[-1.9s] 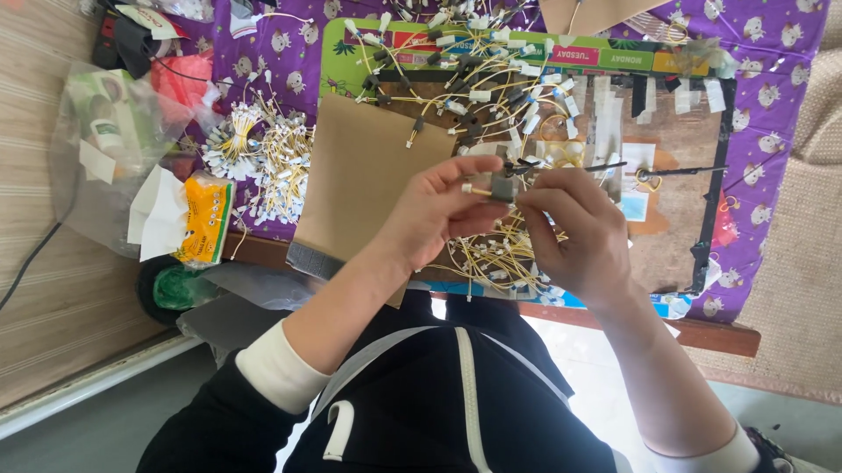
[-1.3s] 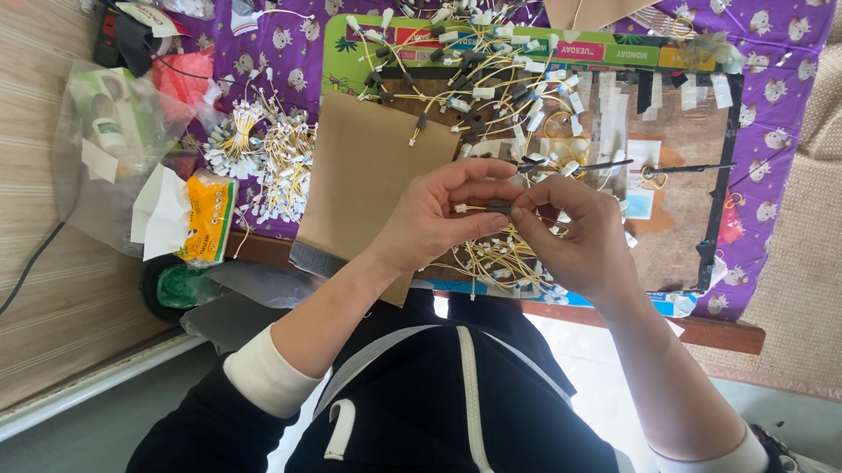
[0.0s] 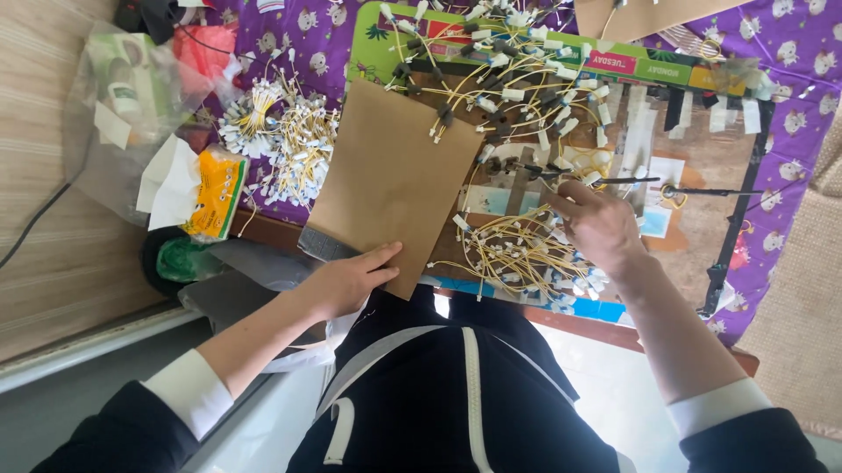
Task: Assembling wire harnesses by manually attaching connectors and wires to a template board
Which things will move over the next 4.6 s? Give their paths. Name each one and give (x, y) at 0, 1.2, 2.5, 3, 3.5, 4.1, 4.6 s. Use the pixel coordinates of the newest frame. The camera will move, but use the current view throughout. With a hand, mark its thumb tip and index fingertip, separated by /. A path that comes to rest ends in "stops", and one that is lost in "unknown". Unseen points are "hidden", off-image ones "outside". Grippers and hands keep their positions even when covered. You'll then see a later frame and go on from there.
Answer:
yellow wire with white connectors: hidden (522, 192) (543, 169) (555, 158) (549, 198) (541, 201) (447, 63)
dark gray foam strip: hidden (455, 210) (535, 181) (542, 169) (541, 206) (538, 201) hidden
left hand: (368, 281)/(394, 273) (449, 228)/(445, 207) (542, 169)/(519, 179) (531, 167)/(556, 205) (541, 196)/(552, 181) (532, 189)/(545, 144) (442, 64)/(451, 52)
right hand: (562, 197)/(545, 200) (568, 208)/(547, 198) (552, 175)/(548, 164) (568, 164)/(563, 160) (564, 191)/(553, 195) (558, 214)/(552, 211) (542, 185)/(533, 177)

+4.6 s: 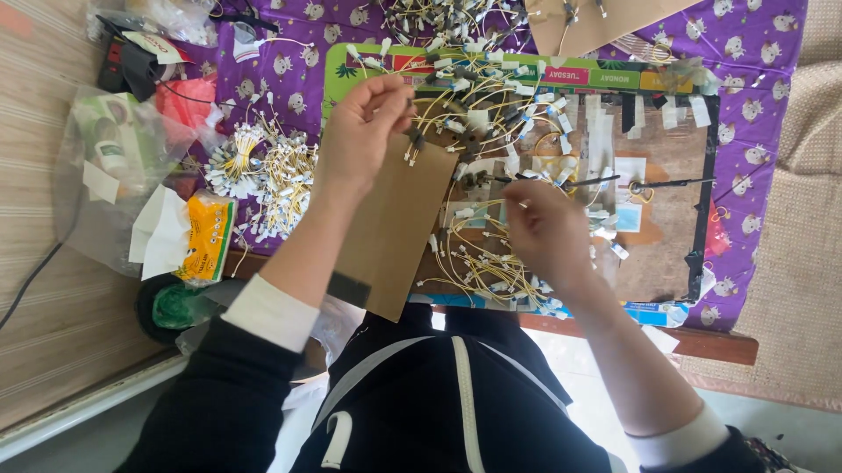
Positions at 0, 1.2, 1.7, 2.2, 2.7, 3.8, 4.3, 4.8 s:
yellow wire with white connectors: hidden (529, 206) (496, 177) (508, 180) (518, 183) (498, 204) (511, 203) hidden
dark gray foam strip: hidden hidden (370, 268) (502, 199) (508, 188) (504, 203) hidden hidden
left hand: (406, 102)/(413, 90) (354, 304)/(368, 289) (377, 280)/(376, 266) (494, 204)/(489, 197) (504, 188)/(492, 191) (512, 209)/(504, 172) (508, 201)/(517, 185) (359, 255)/(367, 249)
right hand: (513, 201)/(503, 194) (534, 211)/(548, 184) (499, 180)/(494, 181) (522, 191)/(527, 149) (523, 186)/(520, 176) (526, 208)/(522, 212) (522, 201)/(515, 210) (508, 206)/(501, 206)

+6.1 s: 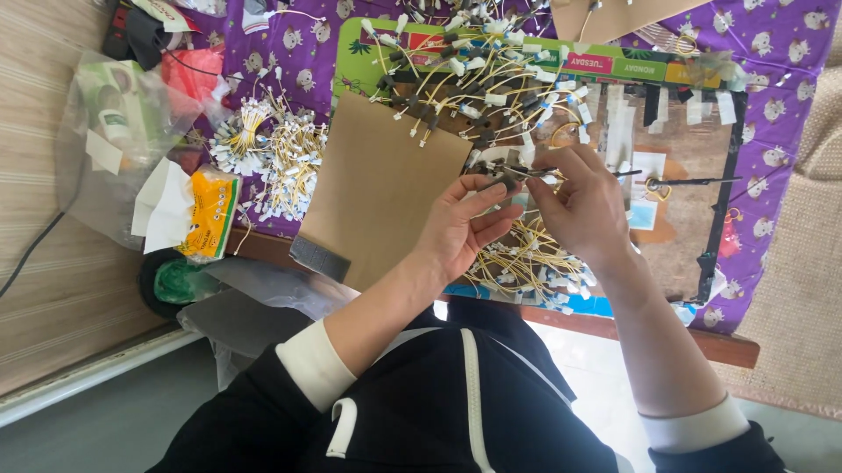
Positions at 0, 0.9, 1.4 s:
left hand: (501, 188)/(494, 183) (515, 191)/(504, 188) (488, 168)/(526, 187)

